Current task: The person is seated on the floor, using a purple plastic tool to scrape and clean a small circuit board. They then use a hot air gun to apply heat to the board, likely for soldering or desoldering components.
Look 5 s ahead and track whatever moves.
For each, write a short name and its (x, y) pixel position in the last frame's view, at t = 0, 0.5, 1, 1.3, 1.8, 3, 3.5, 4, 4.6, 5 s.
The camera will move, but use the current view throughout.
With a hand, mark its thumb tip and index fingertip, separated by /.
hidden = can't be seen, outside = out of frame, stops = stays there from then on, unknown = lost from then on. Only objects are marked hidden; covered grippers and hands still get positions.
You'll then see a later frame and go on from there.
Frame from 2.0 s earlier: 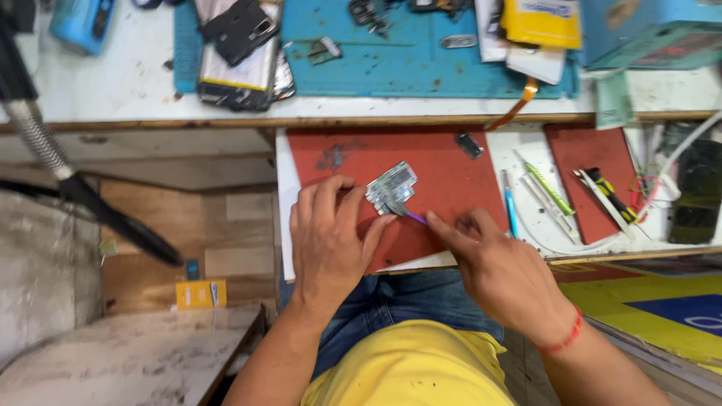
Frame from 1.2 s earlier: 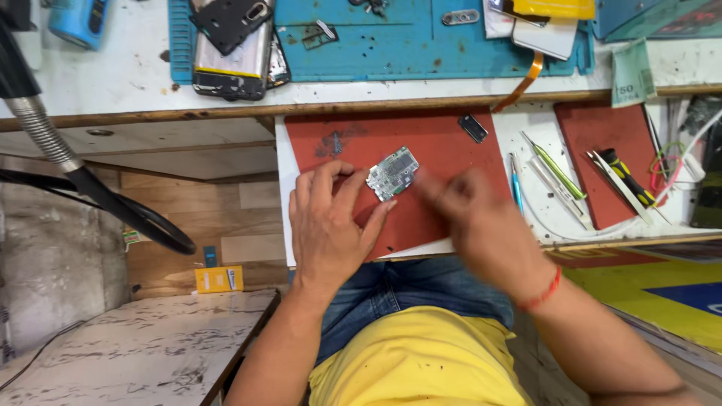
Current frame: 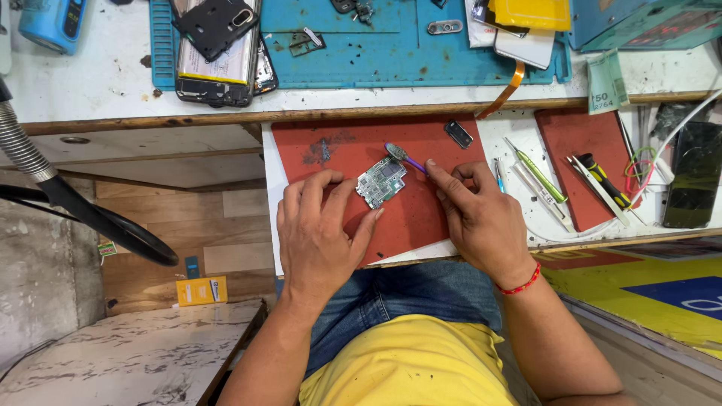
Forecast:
purple toothbrush: (420, 167) (421, 167) (418, 166) (421, 167) (420, 164) (417, 164) (405, 185) (415, 212) (414, 208) (435, 172)
small green circuit board: (380, 182) (382, 182) (378, 183) (379, 182) (379, 179) (379, 183) (377, 181) (399, 183) stops
left hand: (377, 216)/(352, 183) (376, 216)/(353, 182) (379, 217)/(351, 183) (378, 217)/(352, 181) (379, 217)/(354, 183) (378, 216)/(352, 184) (380, 215)/(353, 183) (382, 213)/(361, 178) (396, 213)/(375, 177) (397, 213)/(375, 179)
right hand: (443, 194)/(428, 164) (443, 194)/(429, 166) (443, 196)/(427, 166) (444, 195)/(430, 165) (445, 196)/(430, 166) (442, 196)/(427, 166) (439, 215)/(415, 180) (457, 235)/(419, 200) (459, 236)/(422, 205) (472, 222)/(440, 178)

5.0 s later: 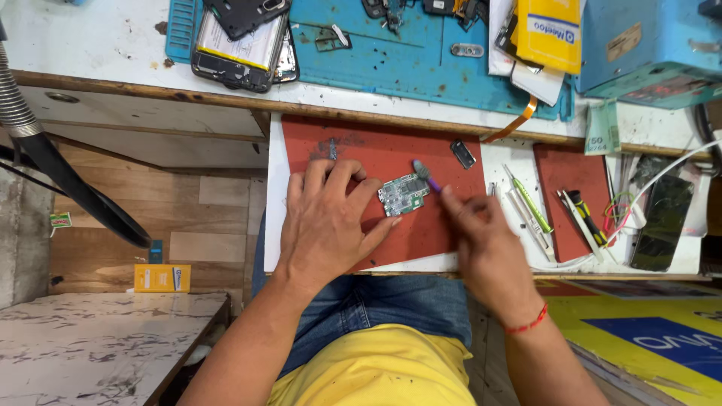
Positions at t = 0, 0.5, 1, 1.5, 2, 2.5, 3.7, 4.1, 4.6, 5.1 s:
purple toothbrush: (437, 187) (431, 229) (429, 208) (414, 219) (406, 218) (405, 217) (413, 211) (413, 209) (425, 188) (424, 190)
left hand: (396, 223)/(380, 186) (395, 225)/(384, 189) (399, 230)/(387, 191) (388, 228)/(378, 192) (387, 229)/(365, 196) (387, 226)/(365, 193) (388, 230)/(380, 185) (394, 228)/(379, 189) (392, 226)/(372, 191) (390, 224)/(371, 191)
right hand: (465, 242)/(442, 194) (469, 273)/(438, 226) (469, 256)/(440, 213) (452, 257)/(420, 220) (441, 251)/(414, 217) (442, 248)/(413, 215) (448, 247)/(419, 208) (445, 245)/(421, 203) (457, 237)/(434, 192) (455, 241)/(431, 193)

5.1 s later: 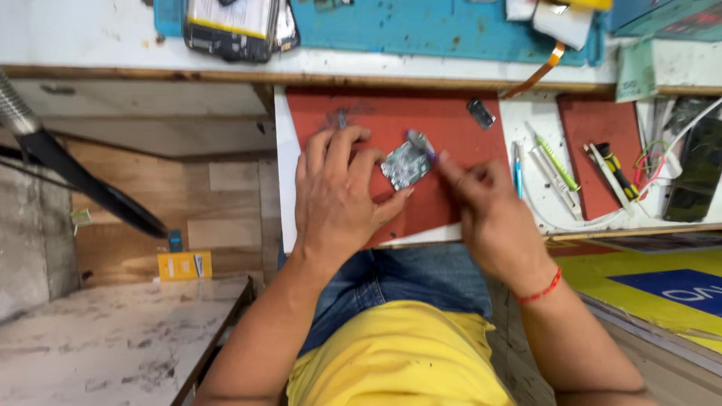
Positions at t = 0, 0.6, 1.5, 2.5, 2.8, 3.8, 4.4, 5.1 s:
purple toothbrush: (434, 158) (429, 181) (418, 189) (421, 170) (410, 181) (425, 165) (405, 172) (435, 151)
left hand: (401, 196)/(380, 163) (403, 195)/(380, 161) (400, 193)/(374, 146) (397, 188)/(380, 149) (398, 192)/(378, 154) (402, 189)/(378, 153) (404, 194)/(374, 146) (402, 187)/(382, 155)
right hand: (470, 209)/(442, 160) (472, 224)/(441, 179) (458, 220)/(425, 184) (463, 209)/(428, 162) (456, 216)/(425, 181) (471, 207)/(436, 167) (447, 205)/(420, 173) (470, 193)/(443, 154)

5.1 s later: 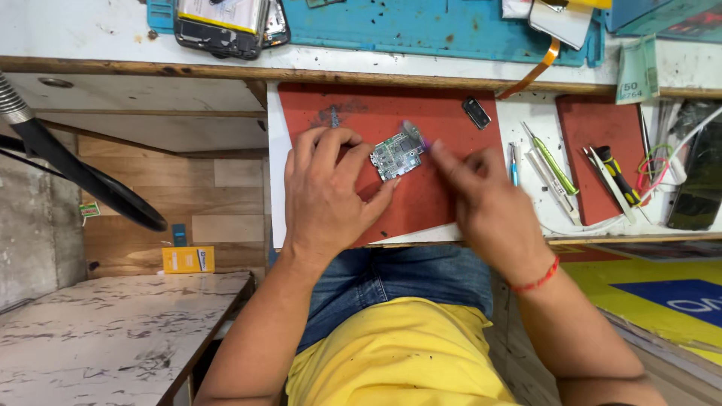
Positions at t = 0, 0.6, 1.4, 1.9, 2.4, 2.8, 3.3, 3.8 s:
purple toothbrush: (429, 148) (417, 166) (420, 156) (411, 183) (361, 168) (377, 163) (377, 179) (359, 191)
small green circuit board: (396, 155) (398, 158) (394, 163) (398, 156) (404, 156) (384, 145) (385, 145) (377, 153)
left hand: (393, 184)/(373, 151) (393, 190)/(366, 154) (393, 196)/(364, 159) (392, 191)/(371, 157) (378, 172)/(383, 168) (367, 178)/(391, 194) (362, 216)/(363, 184) (340, 231)/(347, 184)
right hand: (464, 191)/(436, 151) (459, 206)/(424, 164) (458, 197)/(427, 152) (457, 218)/(420, 181) (402, 203)/(396, 172) (400, 166)/(391, 108) (421, 127)/(405, 115) (395, 167)/(390, 122)

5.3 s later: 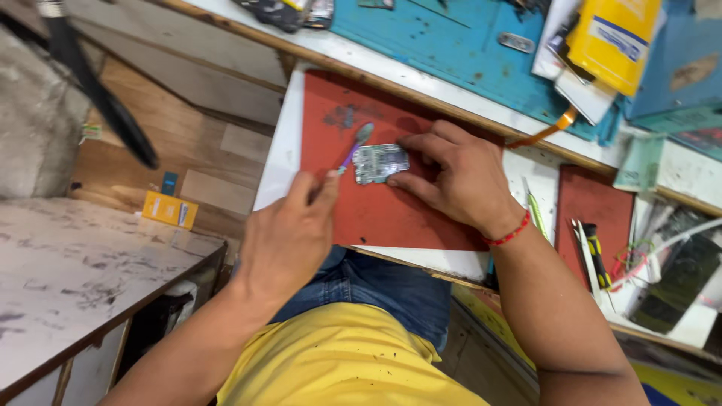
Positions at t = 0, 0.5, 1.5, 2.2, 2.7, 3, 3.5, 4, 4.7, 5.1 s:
purple toothbrush: (345, 164) (348, 172) (370, 202) (373, 191) (369, 191) (363, 198) (352, 195) (353, 194) (347, 166) (358, 173)
left hand: (325, 208)/(332, 180) (321, 212)/(331, 184) (341, 231)/(358, 199) (347, 221)/(366, 188) (330, 229)/(352, 195) (327, 233)/(350, 200) (322, 232)/(338, 202) (324, 226)/(343, 196) (325, 210)/(335, 184) (329, 216)/(345, 185)
right hand: (393, 182)/(401, 144) (399, 178)/(401, 139) (410, 180)/(413, 144) (412, 178)/(414, 132) (406, 182)/(406, 146) (409, 181)/(405, 146) (400, 190)/(401, 146) (386, 178)/(396, 137) (398, 174)/(397, 146) (399, 174)/(402, 137)

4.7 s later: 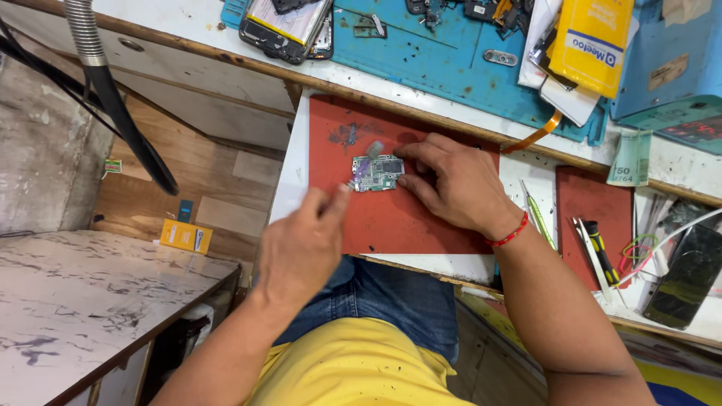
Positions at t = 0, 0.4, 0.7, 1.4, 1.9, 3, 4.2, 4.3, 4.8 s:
purple toothbrush: (355, 178) (366, 184) (373, 188) (369, 196) (372, 192) (365, 207) (367, 190) (365, 215) (363, 199)
left hand: (336, 220)/(344, 196) (341, 226)/(354, 196) (341, 238)/(356, 202) (339, 241)/(355, 202) (343, 239)/(358, 198) (339, 242)/(351, 211) (336, 240)/(351, 208) (338, 242)/(356, 207) (331, 245)/(346, 208)

